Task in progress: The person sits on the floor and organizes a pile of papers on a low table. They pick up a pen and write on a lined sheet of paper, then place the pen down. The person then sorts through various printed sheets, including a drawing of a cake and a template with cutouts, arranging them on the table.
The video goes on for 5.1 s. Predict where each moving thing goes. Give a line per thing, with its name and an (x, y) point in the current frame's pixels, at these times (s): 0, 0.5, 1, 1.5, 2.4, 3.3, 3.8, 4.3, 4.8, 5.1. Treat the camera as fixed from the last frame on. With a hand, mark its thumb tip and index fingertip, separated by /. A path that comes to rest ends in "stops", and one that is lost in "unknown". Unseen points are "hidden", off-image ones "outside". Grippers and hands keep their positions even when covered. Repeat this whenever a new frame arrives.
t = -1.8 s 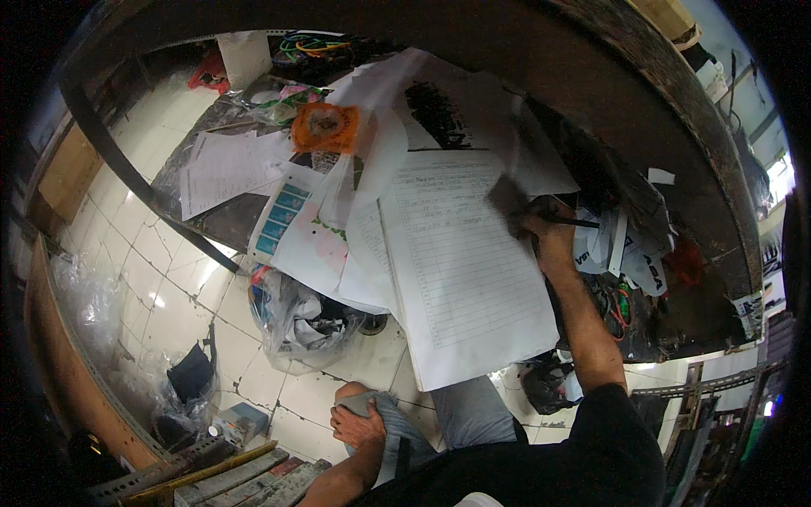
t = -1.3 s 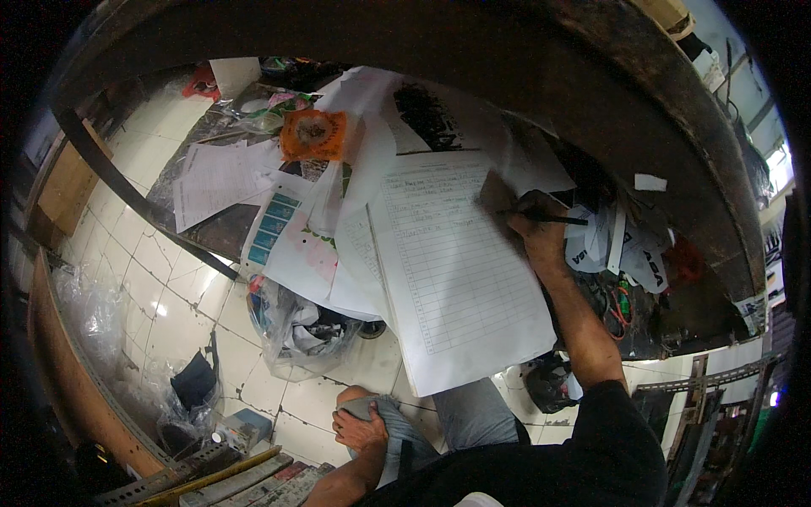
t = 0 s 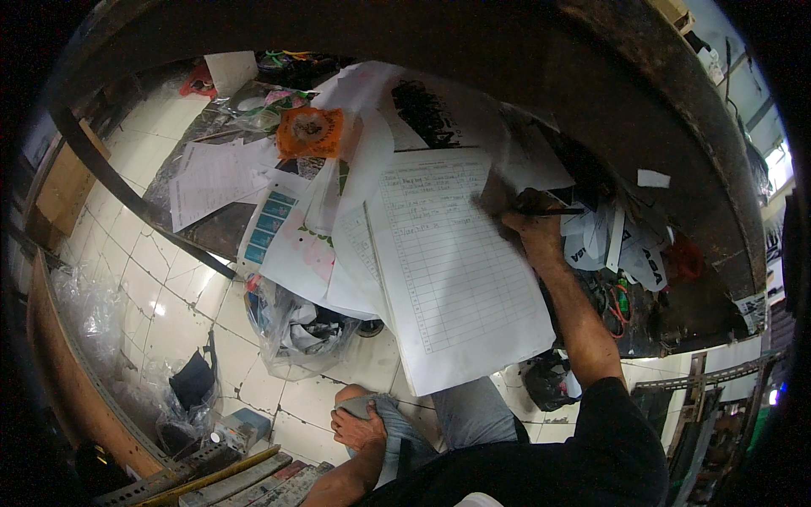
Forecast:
right hand: (505, 219)/(512, 214) (507, 216)/(516, 211) (554, 199)/(563, 181) (594, 210)/(614, 186) (569, 174)/(584, 153) (565, 172)/(574, 153) (566, 170)/(583, 150) (547, 174)/(570, 147) (540, 171)/(557, 143) (535, 172)/(558, 136)

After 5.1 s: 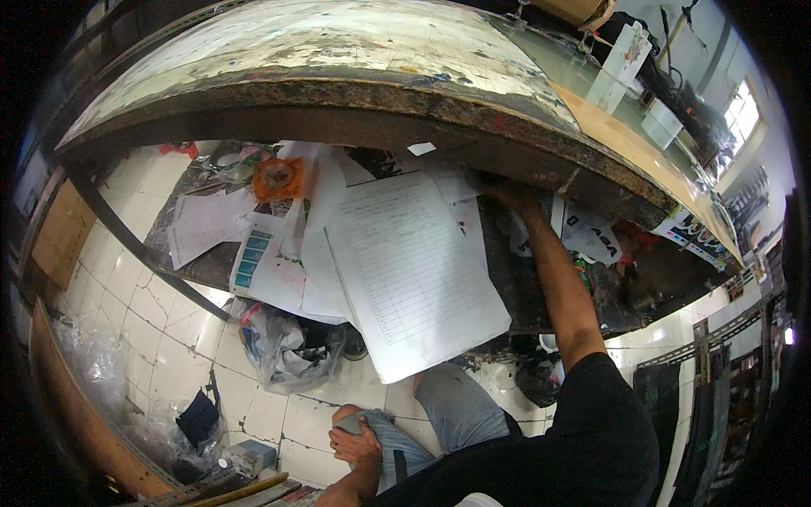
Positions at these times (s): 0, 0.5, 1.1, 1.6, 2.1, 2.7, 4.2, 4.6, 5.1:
right hand: (475, 183)/(492, 147) (483, 188)/(500, 153) (482, 190)/(494, 158) (480, 178)/(487, 158) (474, 182)/(481, 154) (477, 183)/(479, 152) (502, 167)/(506, 152) (503, 174)/(508, 158) (496, 233)/(500, 207)

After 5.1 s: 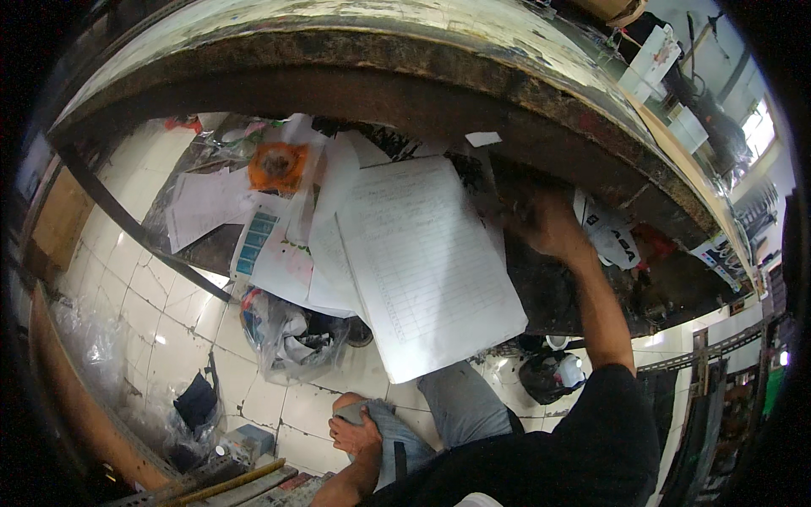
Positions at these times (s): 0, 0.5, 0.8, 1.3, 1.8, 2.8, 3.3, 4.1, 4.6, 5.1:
open lined notebook: (424, 266) (413, 263) (429, 250) (427, 256) (427, 267) (397, 293) (405, 285) hidden hidden hidden
left hand: (364, 411)/(339, 421) (364, 410)/(338, 420) (359, 391)/(337, 395) (368, 313)/(376, 309) (360, 333)/(337, 313) (336, 372)/(334, 336) (329, 363)/(334, 331) (352, 414)/(342, 408) (358, 414)/(347, 410) (360, 412)/(350, 413)
right hand: (514, 226)/(520, 200) (498, 338)/(483, 311) (527, 294)/(521, 272) (503, 352)/(497, 342) (502, 334)/(500, 324) (465, 349)/(459, 325) (470, 339)/(470, 308) (627, 201)/(630, 191) (642, 182)/(644, 174) (598, 150)/(599, 142)

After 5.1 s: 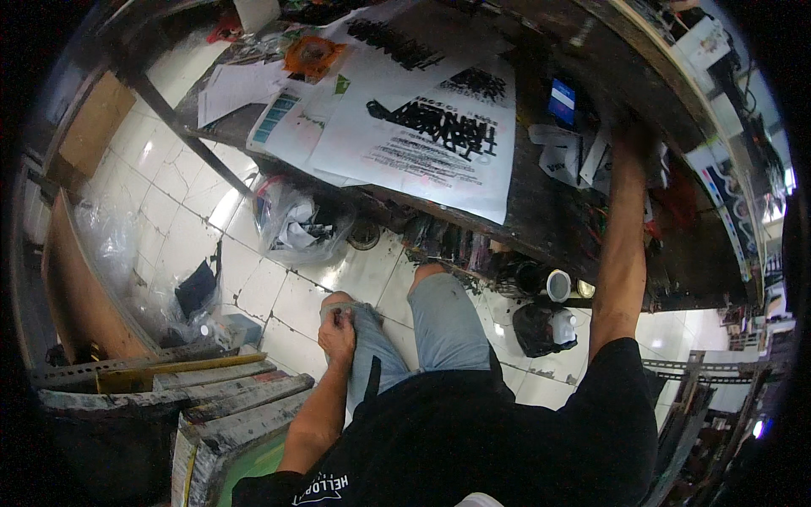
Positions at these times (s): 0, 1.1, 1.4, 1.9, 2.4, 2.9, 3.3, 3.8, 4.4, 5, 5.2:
open lined notebook: hidden hidden hidden hidden (491, 123) (422, 196) stops
large cake drawing sheet: hidden hidden hidden hidden hidden hidden hidden (530, 136) (469, 139) stops
left hand: (347, 311)/(338, 312) (348, 310)/(337, 312) (348, 309)/(336, 313) (349, 302)/(346, 298) (354, 295)/(345, 285) (357, 316)/(347, 310) stops

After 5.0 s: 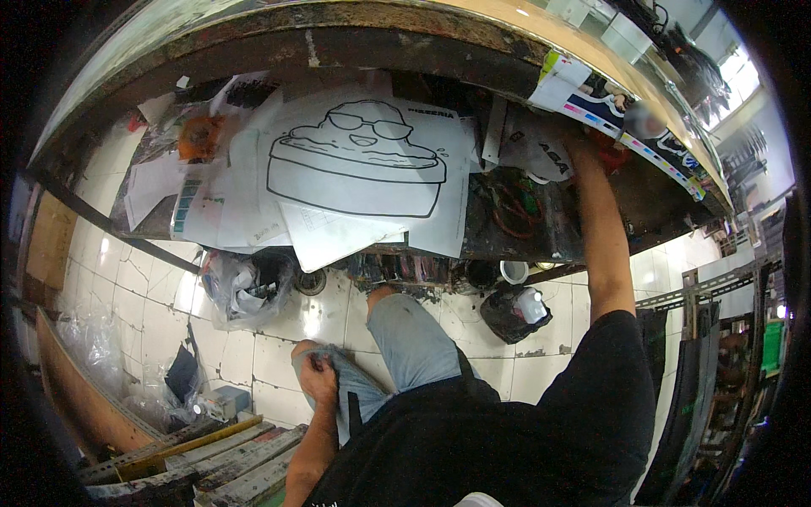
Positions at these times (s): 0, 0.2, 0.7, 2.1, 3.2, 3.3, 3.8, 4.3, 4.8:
small cake drawing sheet with black bar: hidden hidden hidden hidden hidden (542, 166) (491, 222) (490, 234) (479, 245)
white ASA cutout templates: (527, 150) (527, 150) (514, 146) (511, 138) (493, 140) (447, 189) (387, 267) (381, 266) (365, 274)
left hand: (324, 357)/(314, 357) (325, 357)/(314, 356) (324, 357)/(314, 356) (323, 357)/(314, 356) (323, 354)/(316, 351) (330, 344)/(326, 339) (381, 314)/(370, 289) (375, 302)/(358, 285) (356, 318)/(334, 299)
right hand: (523, 113)/(526, 90) (492, 115)/(496, 89) (491, 111)/(495, 91) (554, 122)/(557, 107) (565, 168)/(566, 143) (534, 212)/(531, 187) (449, 310)/(434, 271) (485, 313)/(482, 290) (479, 287)/(485, 274)

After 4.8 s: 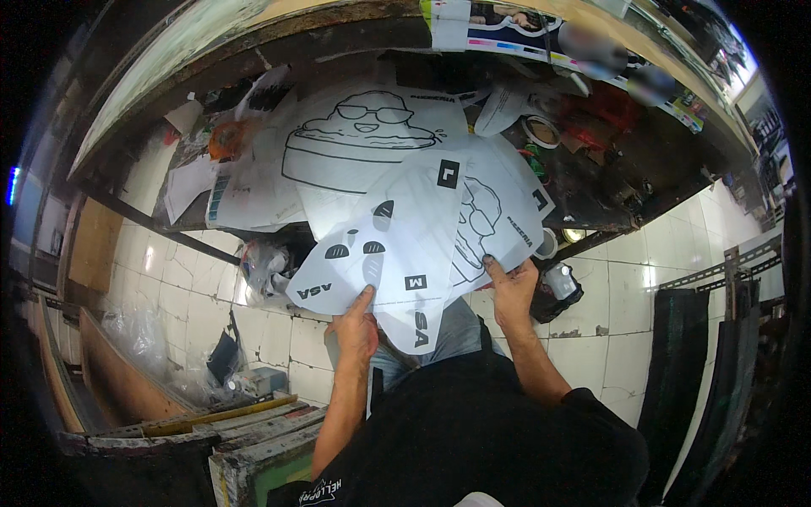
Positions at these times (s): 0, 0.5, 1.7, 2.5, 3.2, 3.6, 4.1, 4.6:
small cake drawing sheet with black bar: (488, 215) (482, 165) (537, 151) (378, 240) (363, 259) (169, 187) (201, 23) (115, 123)
white ASA cutout templates: (387, 251) (388, 238) (374, 248) (451, 147) (433, 146) (435, 229) (415, 208) (399, 278)
left hand: (371, 289)/(354, 273) (374, 279)/(363, 263) (351, 271)/(339, 264) (344, 269)/(363, 257) (346, 265)/(362, 251) (357, 261)/(361, 242) (369, 267)/(347, 241) (366, 268)/(327, 247)
right hand: (491, 257)/(498, 245) (517, 189)/(525, 177) (588, 176)/(595, 173) (428, 207)/(431, 181) (426, 206)/(414, 188) (199, 48)/(183, 13) outside (261, 262)/(218, 225)

